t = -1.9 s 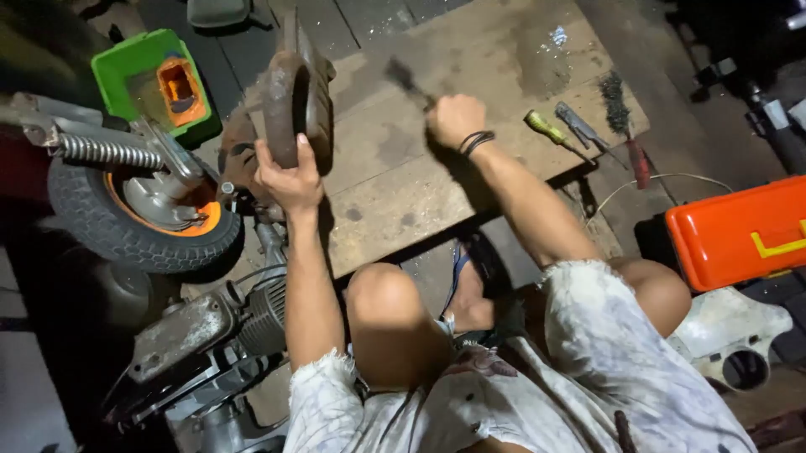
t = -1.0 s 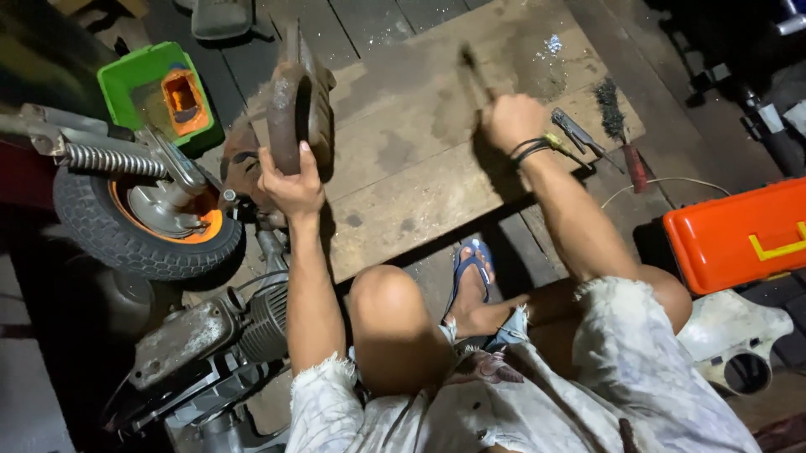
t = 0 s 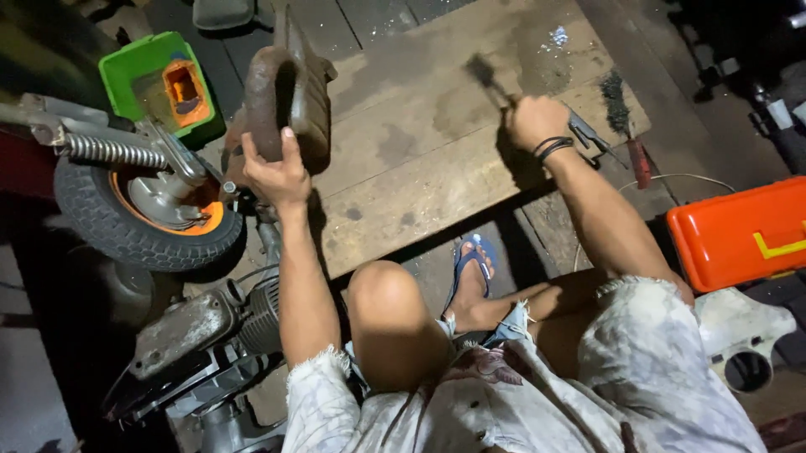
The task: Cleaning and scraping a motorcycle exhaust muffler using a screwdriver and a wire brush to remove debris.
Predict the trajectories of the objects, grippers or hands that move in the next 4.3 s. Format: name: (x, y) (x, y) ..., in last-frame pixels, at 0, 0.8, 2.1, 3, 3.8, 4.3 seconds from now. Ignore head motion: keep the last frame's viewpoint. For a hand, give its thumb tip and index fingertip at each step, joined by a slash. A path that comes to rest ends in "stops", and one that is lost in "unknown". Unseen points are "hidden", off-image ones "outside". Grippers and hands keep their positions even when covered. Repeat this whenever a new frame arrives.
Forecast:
rusty exhaust muffler with curved pipe: (300, 94) (295, 91) (304, 92) (312, 99) (324, 94) (331, 95)
gray-handled wire brush: (497, 87) (467, 107) (446, 146) (495, 132) (469, 156) (502, 121)
left hand: (287, 131)/(254, 134) (274, 127)/(264, 126) (274, 119)/(268, 127) (301, 132)/(284, 133) (336, 144)/(324, 154) (346, 149)/(333, 157)
right hand: (511, 116)/(515, 112) (482, 143)/(493, 145) (470, 174)/(480, 178) (508, 167)/(525, 169) (490, 186)/(500, 183) (523, 153)/(525, 144)

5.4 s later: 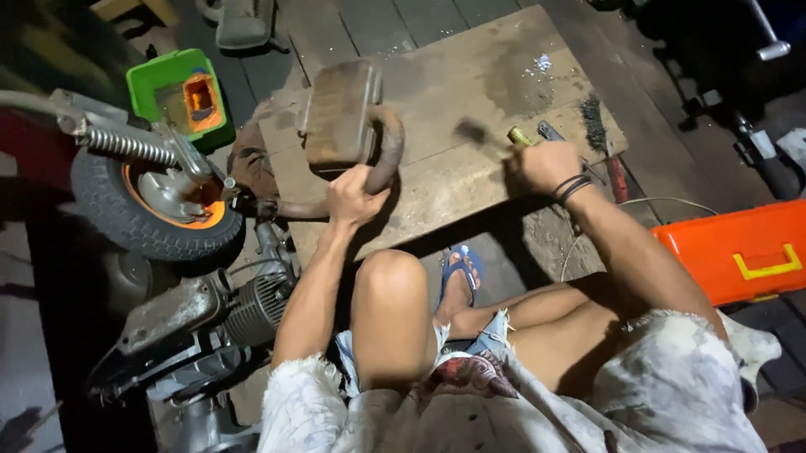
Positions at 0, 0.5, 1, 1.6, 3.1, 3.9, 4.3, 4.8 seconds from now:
rusty exhaust muffler with curved pipe: (344, 120) (367, 131) (376, 133) (377, 135) (387, 141) (391, 149) (388, 162) (387, 165)
gray-handled wire brush: (492, 142) (504, 132) (491, 148) (506, 149) (505, 142) (501, 151) (501, 152) (448, 200)
left hand: (392, 185)/(373, 179) (420, 211)/(402, 194) (424, 218)/(411, 198) (315, 190)/(302, 185) (353, 163)/(327, 152) (338, 206)/(309, 187) (358, 197)/(335, 189) (359, 204)/(342, 199)
right hand: (518, 163)/(526, 172) (519, 156)/(521, 151) (511, 171)/(513, 166) (524, 172)/(532, 166) (528, 168)/(532, 164) (524, 166)/(524, 166) (526, 171)/(525, 164) (479, 205)/(475, 196)

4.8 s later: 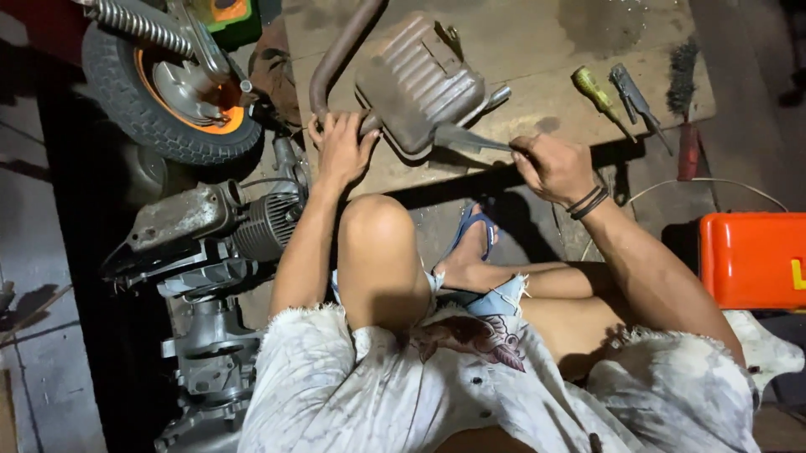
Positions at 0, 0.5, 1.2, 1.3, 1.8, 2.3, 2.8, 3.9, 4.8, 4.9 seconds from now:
rusty exhaust muffler with curved pipe: (419, 91) (420, 94) (404, 96) (403, 99) stops
gray-handled wire brush: (481, 142) (550, 104) (499, 135) (491, 142) (493, 138) (482, 158) (482, 141) (494, 78) (493, 75) (490, 88)
left hand: (381, 131)/(363, 123) (371, 130)/(362, 115) (349, 100)/(350, 82) stops
right hand: (515, 155)/(513, 142) (583, 129)/(580, 122) (544, 143)/(529, 135) (536, 155)/(521, 140) (514, 150)/(513, 128) (505, 160)/(493, 141) (510, 145)/(502, 132) (518, 89)/(507, 70) (524, 82)/(514, 67) (517, 92)/(508, 75)

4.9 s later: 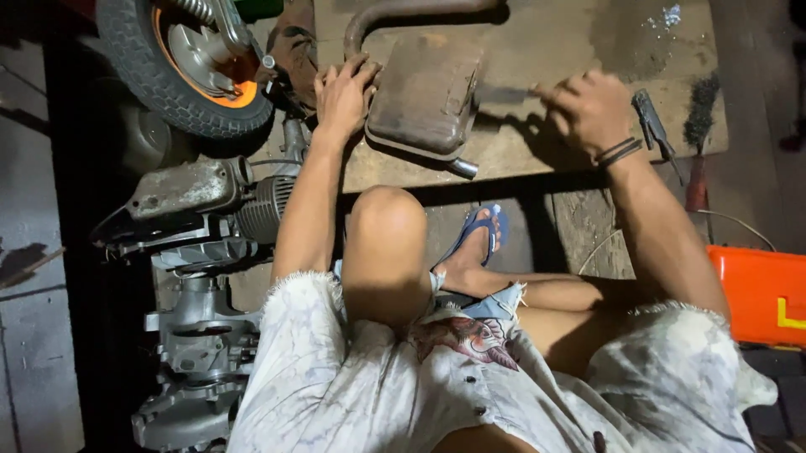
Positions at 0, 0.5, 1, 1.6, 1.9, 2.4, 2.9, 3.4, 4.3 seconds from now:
gray-handled wire brush: (516, 94) (500, 122) (503, 114) (503, 118) (501, 119) (500, 120) (506, 106) (506, 104) (501, 115)
right hand: (543, 102)/(536, 84) (529, 127)/(520, 112) (533, 118)/(522, 102) (527, 131)/(517, 103) (529, 124)/(516, 106) (525, 127)/(514, 106) (538, 109)/(522, 92) (533, 115)/(522, 91) (523, 123)/(513, 99)

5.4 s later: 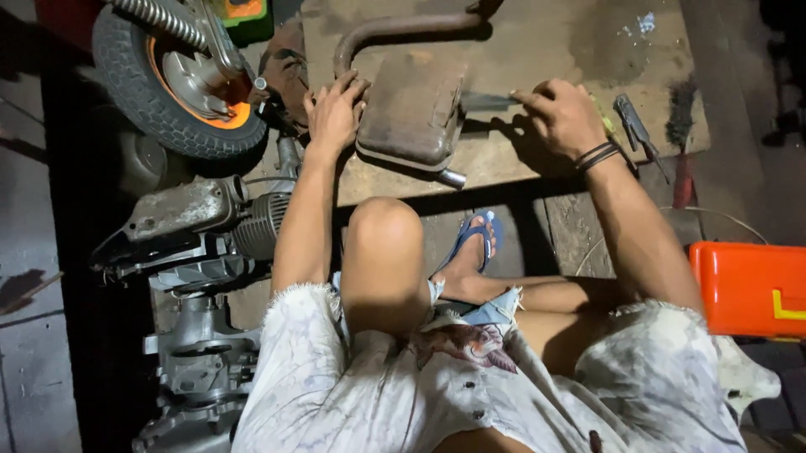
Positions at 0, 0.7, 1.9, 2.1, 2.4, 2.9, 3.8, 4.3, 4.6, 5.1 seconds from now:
gray-handled wire brush: (500, 101) (507, 136) (534, 58) (558, 71) (597, 124) (588, 122) stops
small metal wire brush: (627, 122) (627, 122) (627, 122) (627, 122) (627, 122) (627, 122) (628, 112) (623, 111) (628, 105) (538, 133)
left hand: (361, 101)/(368, 85) (360, 103)/(367, 85) (358, 104)/(368, 85) (359, 106)/(366, 88) (376, 82)/(373, 47) (487, 139)/(491, 116) (463, 106)/(458, 93) (483, 111)/(478, 96) (505, 113)/(511, 94) (522, 135)/(516, 125)
right hand: (531, 110)/(514, 93) (519, 135)/(515, 120) (534, 66)/(537, 72) (558, 74)/(562, 70) (594, 142)/(605, 133) (566, 134)/(576, 112) (629, 132)/(639, 124) (618, 131)/(631, 129) (617, 112)/(622, 105) (545, 137)/(548, 128)

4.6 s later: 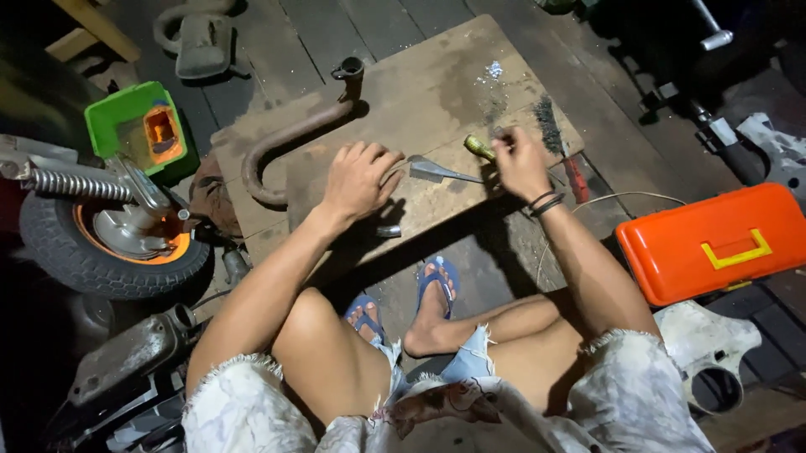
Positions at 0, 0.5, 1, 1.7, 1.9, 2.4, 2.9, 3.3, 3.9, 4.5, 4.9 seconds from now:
rusty exhaust muffler with curved pipe: (331, 185) (331, 185) (331, 185) (331, 185) (331, 185) (331, 185) (330, 191) (332, 190) (340, 186) (345, 171) (337, 159)
gray-handled wire brush: (445, 172) (445, 172) (443, 171) (466, 146) (526, 117) (531, 141) stops
small metal wire brush: (499, 136) (430, 182) (417, 177) (420, 176) (410, 167) (441, 188) (462, 188) (451, 190) (467, 184) stops
left hand: (400, 174)/(398, 158) (422, 186)/(415, 179) (390, 173)/(387, 170) (395, 175)/(393, 171) (389, 169)/(385, 167) (428, 188)/(423, 183) (347, 156)/(344, 148) (282, 201)/(272, 182) (271, 209)/(269, 210) (291, 215)/(292, 207) (306, 252)/(308, 227)
right hand: (495, 143)/(497, 137) (437, 183)/(438, 175) (478, 182)/(484, 170) (494, 166)/(498, 160) (544, 152)/(554, 143) (439, 200)/(439, 179) (474, 187)/(468, 176) (466, 188)/(468, 183) (484, 189)/(481, 178) (483, 186)/(485, 181) (482, 185)/(475, 176)

